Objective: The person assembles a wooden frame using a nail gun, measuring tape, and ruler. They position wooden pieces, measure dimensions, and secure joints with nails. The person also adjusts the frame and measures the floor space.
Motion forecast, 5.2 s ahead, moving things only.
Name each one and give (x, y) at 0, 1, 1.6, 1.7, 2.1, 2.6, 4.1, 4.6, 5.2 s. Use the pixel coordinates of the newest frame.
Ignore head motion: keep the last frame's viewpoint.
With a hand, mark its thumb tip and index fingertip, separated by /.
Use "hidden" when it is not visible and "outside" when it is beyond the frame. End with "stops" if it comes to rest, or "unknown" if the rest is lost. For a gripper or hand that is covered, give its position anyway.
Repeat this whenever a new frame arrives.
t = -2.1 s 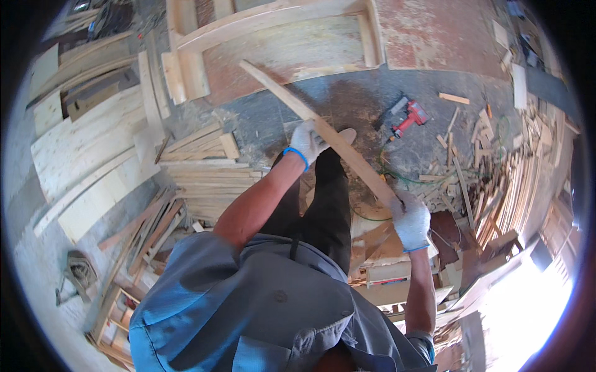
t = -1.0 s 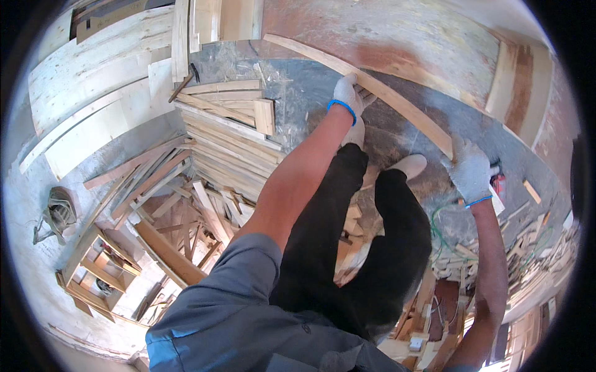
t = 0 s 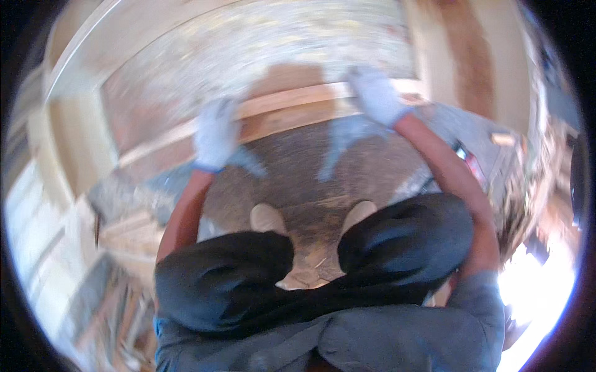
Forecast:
long narrow wooden strip: (276, 101) (304, 98) (245, 109) (242, 110) (239, 109) (241, 112) (286, 100) (318, 95) (313, 98)
left hand: (239, 122)/(237, 100) (225, 121)/(226, 101) (202, 130)/(200, 108) (200, 132)/(198, 111) (203, 130)/(202, 110) (202, 133)/(201, 112) (188, 135)/(188, 112) (361, 101)/(362, 77) (386, 98)/(392, 80)
right hand: (358, 97)/(356, 81) (348, 104)/(351, 89) (381, 100)/(383, 80) (381, 99)/(383, 80) (384, 99)/(386, 79) (384, 98)/(385, 78) (368, 104)/(377, 83) (378, 116)/(390, 102) (387, 122)/(399, 111)

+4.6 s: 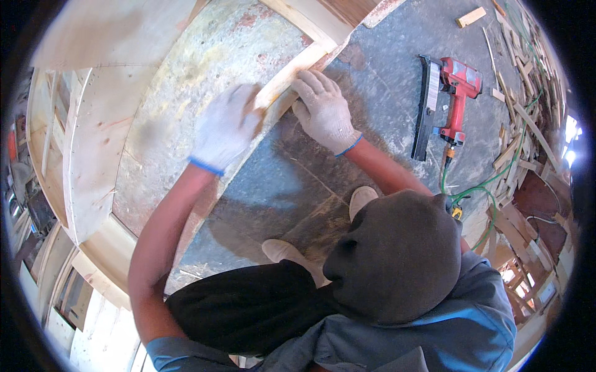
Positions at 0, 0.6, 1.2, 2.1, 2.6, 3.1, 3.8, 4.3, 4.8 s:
long narrow wooden strip: (223, 139) (229, 139) (229, 138) (239, 145) (224, 169) (204, 147) (201, 112) (194, 95) (221, 119)
short wide knotty board: hidden hidden hidden hidden hidden (379, 320) (379, 320) (369, 313) (367, 317)
left hand: (260, 112)/(249, 87) (299, 76)/(286, 58) (299, 78)/(287, 61) (312, 74)/(317, 45) (307, 63)/(311, 41) (287, 46)/(292, 25) (284, 33)/(282, 10) (284, 24)/(277, 5) (322, 48)/(325, 26)
right hand: (299, 103)/(297, 81) (322, 95)/(322, 76) (322, 96)/(321, 76) (325, 96)/(324, 80) (369, 176)/(369, 168) (390, 214)/(382, 209) (382, 276)/(376, 272) (365, 309)/(362, 301) (369, 313)/(366, 310)

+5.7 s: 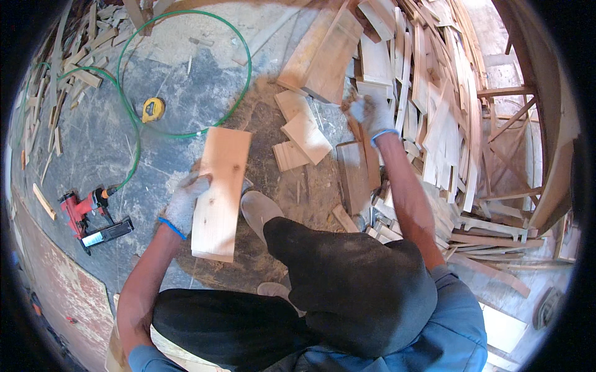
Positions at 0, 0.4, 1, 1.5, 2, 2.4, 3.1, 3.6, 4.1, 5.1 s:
short wide knotty board: (221, 193) (197, 195) (195, 188) (189, 190) (190, 191) (191, 191) (173, 234) (160, 237) (168, 248) outside
long pale wooden plank: hidden hidden hidden (350, 21) (350, 33) (315, 96) (221, 155) (183, 138) (204, 151) (239, 272)
left hand: (207, 179)/(210, 174) (191, 176)/(196, 171) (196, 173)/(193, 172) (183, 181)/(184, 180) (181, 184)/(183, 184) (182, 183)/(184, 180) (171, 229)/(172, 226) (163, 227)/(167, 226) (164, 236)/(164, 230) (226, 364)/(225, 349)
right hand: (365, 91)/(358, 95) (378, 64)/(371, 68) (353, 28)/(350, 34) (363, 30)/(353, 38) (358, 47)/(350, 53) (301, 134)/(287, 132) (237, 162)/(237, 164) (227, 135)/(213, 113) (226, 155)/(202, 138) (293, 303)/(204, 229)

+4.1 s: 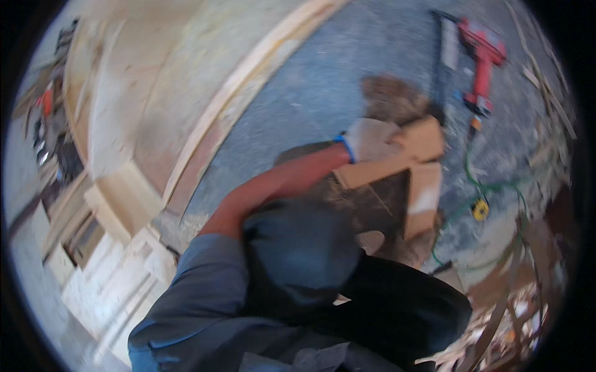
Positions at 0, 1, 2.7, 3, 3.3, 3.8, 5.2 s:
short wide knotty board: (391, 156) (273, 303) hidden hidden hidden hidden hidden
long pale wooden plank: (424, 209) outside hidden hidden hidden hidden hidden
left hand: (400, 150)/(397, 137) (263, 264)/(277, 248) unknown
right hand: (409, 224)/(433, 220) (366, 363)/(418, 345) unknown

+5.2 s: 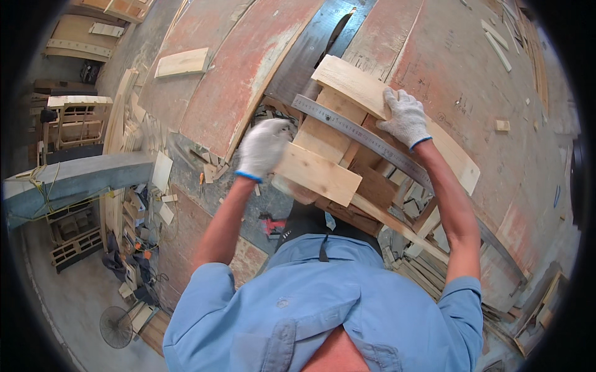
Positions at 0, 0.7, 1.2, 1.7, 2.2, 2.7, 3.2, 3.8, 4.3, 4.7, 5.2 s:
long pale wooden plank: (400, 113) (382, 94) (380, 90) (384, 84) (386, 80) (392, 73) (412, 66) (474, 125) stops
medium pale wooden board: (182, 63) (182, 63) (182, 63) (182, 63) (182, 63) (182, 63) (182, 63) (183, 67) (172, 73) (161, 95) (193, 91)
left hand: (284, 133)/(284, 122) (342, 103)/(339, 100) (342, 98)/(339, 100) (345, 91)/(343, 92) (348, 85)/(346, 87) (354, 78)/(352, 79) (338, 70)/(339, 70) (208, 57)/(205, 59) (203, 64)/(199, 62) (175, 106)/(162, 107) (177, 104)/(200, 91)
right hand: (382, 124)/(388, 91) (376, 119)/(381, 84) (377, 119)/(379, 83) (382, 114)/(383, 75) (384, 107)/(385, 72) (389, 95)/(389, 64) (413, 86)/(423, 62) (444, 156)/(455, 148) (347, 142)/(351, 124) (354, 137)/(359, 125) (318, 116)/(323, 108)

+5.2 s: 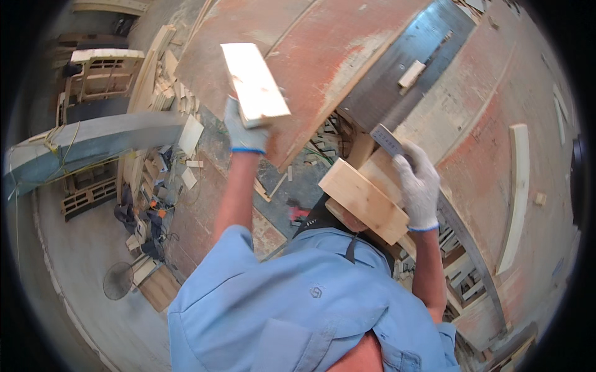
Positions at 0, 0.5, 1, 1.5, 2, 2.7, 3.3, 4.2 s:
medium pale wooden board: (254, 82) (390, 132) (418, 138) (444, 152) (436, 128) (433, 121) (439, 113) (443, 103)
left hand: (229, 91)/(259, 78) (392, 151)/(401, 147) (403, 153)/(416, 155) (441, 169)/(444, 171) (429, 138)/(430, 143) (414, 128)/(415, 129) (422, 124)/(422, 124) (430, 113)/(428, 113)
right hand: (399, 159)/(403, 146) (414, 162)/(427, 146) (436, 178)/(438, 159) (489, 182)/(468, 175) (474, 145)/(456, 145) (431, 154)/(447, 125) (439, 150)/(452, 120) (445, 143)/(458, 112)

